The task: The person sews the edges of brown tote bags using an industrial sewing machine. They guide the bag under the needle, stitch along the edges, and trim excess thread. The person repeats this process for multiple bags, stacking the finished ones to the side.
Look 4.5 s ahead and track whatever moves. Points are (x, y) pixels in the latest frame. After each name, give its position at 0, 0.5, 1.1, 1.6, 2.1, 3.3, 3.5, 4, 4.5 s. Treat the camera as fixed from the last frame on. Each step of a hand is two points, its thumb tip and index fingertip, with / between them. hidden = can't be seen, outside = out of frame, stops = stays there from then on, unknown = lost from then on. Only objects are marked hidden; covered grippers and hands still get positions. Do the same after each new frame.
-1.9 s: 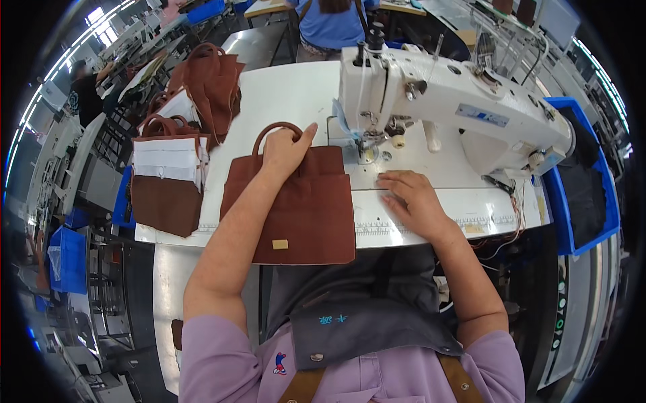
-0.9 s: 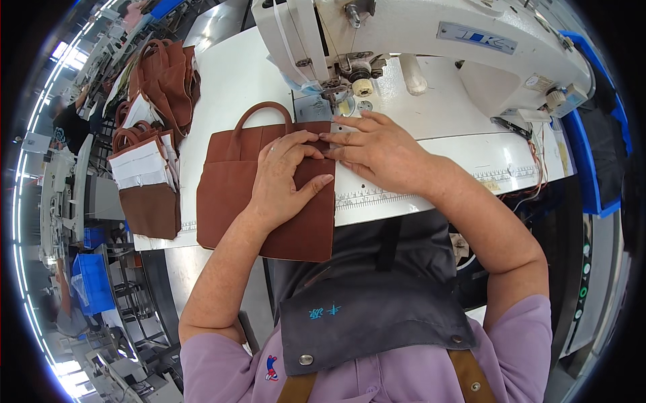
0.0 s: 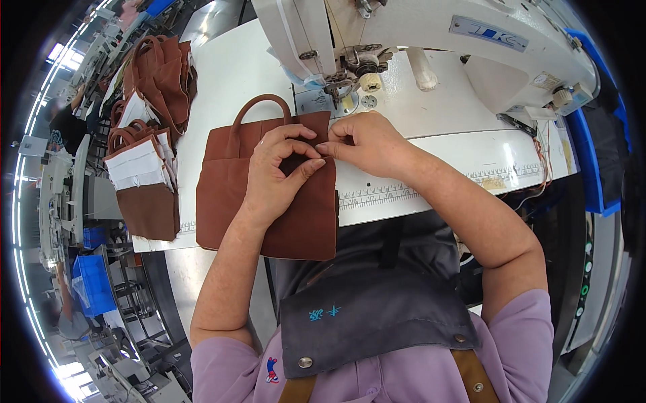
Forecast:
brown tote bag with small yellow label: (266, 184) (267, 183) (275, 186) (279, 179) (278, 180) (275, 179) (276, 178) (278, 152) (278, 150)
left hand: (320, 165)/(313, 157) (318, 161)/(312, 154) (331, 157)/(320, 155) (330, 145)/(324, 140) (327, 141)/(323, 135) (338, 168)/(331, 135) (337, 165)/(330, 135) (336, 126)/(327, 105) (337, 125)/(329, 106)
right hand: (319, 152)/(338, 152) (317, 141)/(337, 145) (340, 146)/(353, 144) (340, 134)/(346, 133) (359, 140)/(353, 136) (361, 146)/(352, 143) (360, 145)/(350, 141) (354, 120)/(346, 109) (351, 120)/(345, 109)

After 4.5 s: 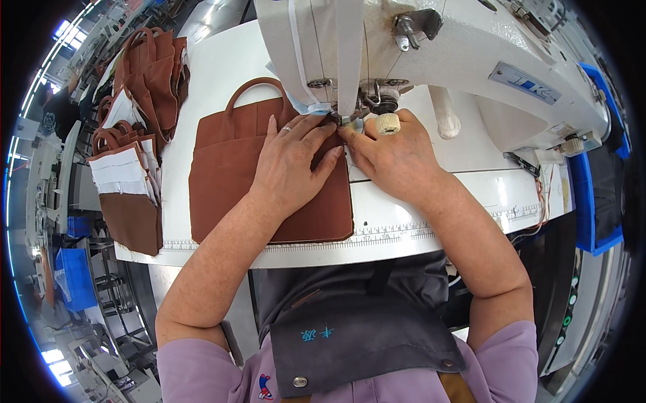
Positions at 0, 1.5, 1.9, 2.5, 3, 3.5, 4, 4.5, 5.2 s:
left hand: (336, 150)/(329, 127) (335, 148)/(326, 123) (335, 147)/(328, 121) (333, 141)/(325, 117) (332, 150)/(327, 122) (335, 139)/(325, 119) (336, 190)/(319, 182) (317, 181)/(310, 180) (311, 196)/(313, 193)
right hand: (352, 145)/(346, 133) (363, 130)/(374, 130) (385, 90)/(373, 107) (382, 82)/(369, 108) (380, 86)/(367, 112) (362, 112)/(368, 125) (358, 150)/(355, 142) (355, 154)/(351, 149) (354, 157)/(346, 148)

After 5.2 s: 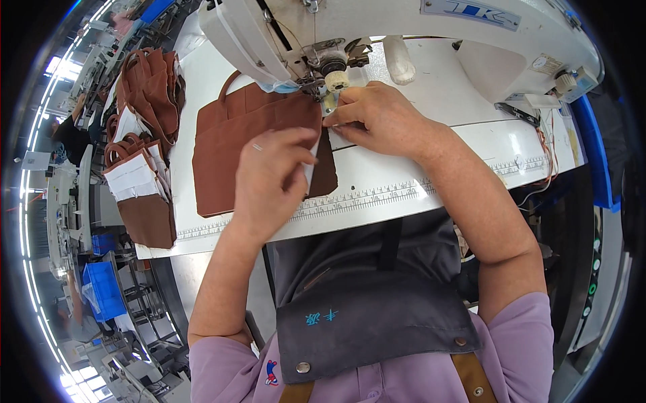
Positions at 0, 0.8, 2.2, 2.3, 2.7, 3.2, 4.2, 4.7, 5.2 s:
brown tote bag with small yellow label: (261, 147) (260, 145) (258, 132) stops
left hand: (301, 171)/(302, 167) (303, 163)/(300, 146) (318, 157)/(319, 116) (317, 150)/(318, 111) (311, 145)/(317, 108) (312, 164)/(312, 151) (309, 159)/(314, 154) (311, 164)/(322, 160) (315, 164)/(321, 158)
right hand: (341, 130)/(331, 122) (344, 129)/(335, 126) (347, 123)/(334, 112) (347, 123)/(334, 111) (349, 126)/(339, 116) (349, 155)/(345, 150) (339, 178)/(335, 162) (340, 186)/(337, 173) (342, 188)/(336, 174)

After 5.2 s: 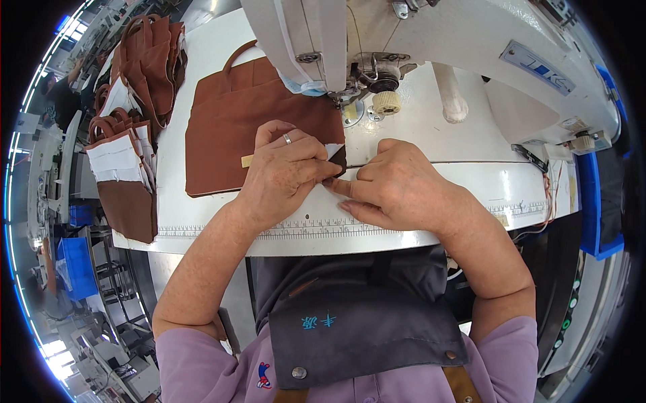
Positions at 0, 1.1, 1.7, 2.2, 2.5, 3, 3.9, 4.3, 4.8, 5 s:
brown tote bag with small yellow label: (263, 124) (264, 114) (265, 121) (264, 121) (264, 120) (263, 120) (261, 122) (264, 109) (254, 90) (251, 94)
left hand: (322, 175)/(329, 170) (250, 160)/(267, 158) (238, 193)/(238, 192) (318, 176)/(325, 170) (317, 176)/(328, 170) (324, 175)/(328, 168) (306, 177)/(338, 169) (307, 155)/(336, 148) (305, 112)/(331, 107) (299, 113)/(330, 105)
right hand: (348, 206)/(344, 190) (352, 164)/(356, 164) (351, 181)/(355, 173) (354, 186)/(359, 176) (355, 185)/(360, 176) (355, 178)/(352, 167) (355, 174)/(359, 170) (361, 157)/(355, 148) (359, 142)/(353, 120) (358, 143)/(352, 120)

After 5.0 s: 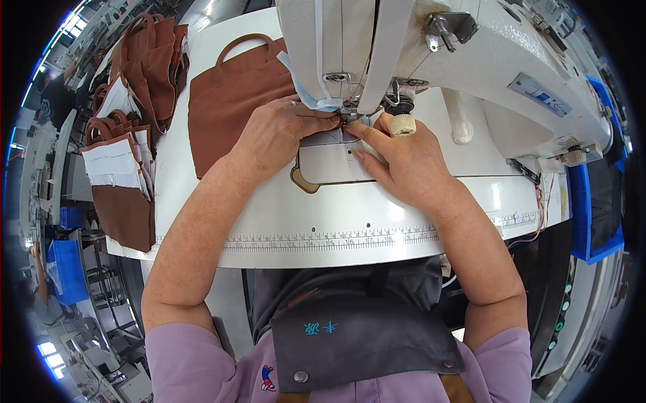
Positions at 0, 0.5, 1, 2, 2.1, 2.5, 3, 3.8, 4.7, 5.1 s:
brown tote bag with small yellow label: (256, 104) (271, 199) (266, 196) (277, 203) (283, 208) (281, 208) (282, 205) (282, 207) (274, 204) (274, 203)
left hand: (303, 124)/(334, 118) (329, 159)/(338, 133) (329, 160)/(341, 133) (346, 192)/(343, 145) (348, 246)/(350, 190) (313, 269)/(314, 259) (337, 285)/(347, 272) (322, 274)/(335, 260) (274, 261)/(290, 240) (275, 269)/(298, 252)
right hand: (361, 156)/(356, 134) (363, 150)/(356, 132) (363, 148)/(356, 129) (371, 239)/(368, 228) (369, 271)/(367, 259) (335, 277)/(330, 262) (341, 277)/(340, 287) (363, 276)/(364, 261) (345, 282)/(341, 281) (346, 285)/(341, 282)

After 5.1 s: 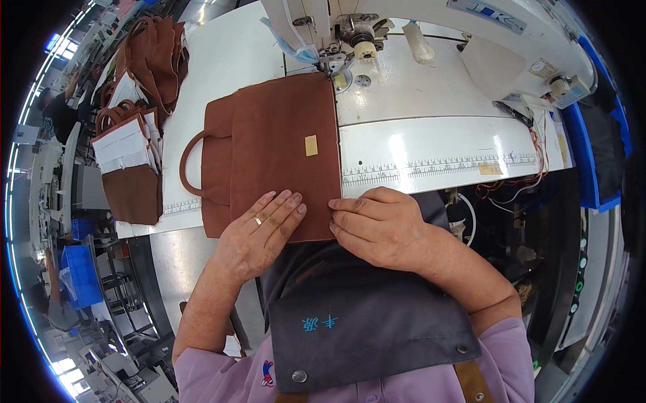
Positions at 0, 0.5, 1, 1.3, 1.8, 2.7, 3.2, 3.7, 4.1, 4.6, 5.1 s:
brown tote bag with small yellow label: (272, 157) (274, 157) (271, 153) (273, 155) (272, 155) (275, 155) (277, 157) (274, 139) (273, 114) (273, 102) (268, 89)
left hand: (278, 227)/(298, 206) (284, 229)/(311, 206) (323, 132)/(347, 129) (325, 107)/(336, 112) (322, 112)/(328, 112) (334, 134)/(334, 127) (340, 169)/(340, 138) (338, 142)/(339, 112) (332, 110)/(333, 92) (325, 127)/(332, 97) (320, 115)/(321, 82)
right hand: (347, 233)/(342, 228) (350, 232)/(344, 226) (340, 239)/(334, 230) (341, 238)/(338, 231) (341, 236)/(334, 229) (348, 236)/(346, 231) (354, 236)/(350, 231) (354, 206)/(350, 199) (353, 172)/(358, 167) (353, 158)/(356, 152) (345, 130)/(351, 127)

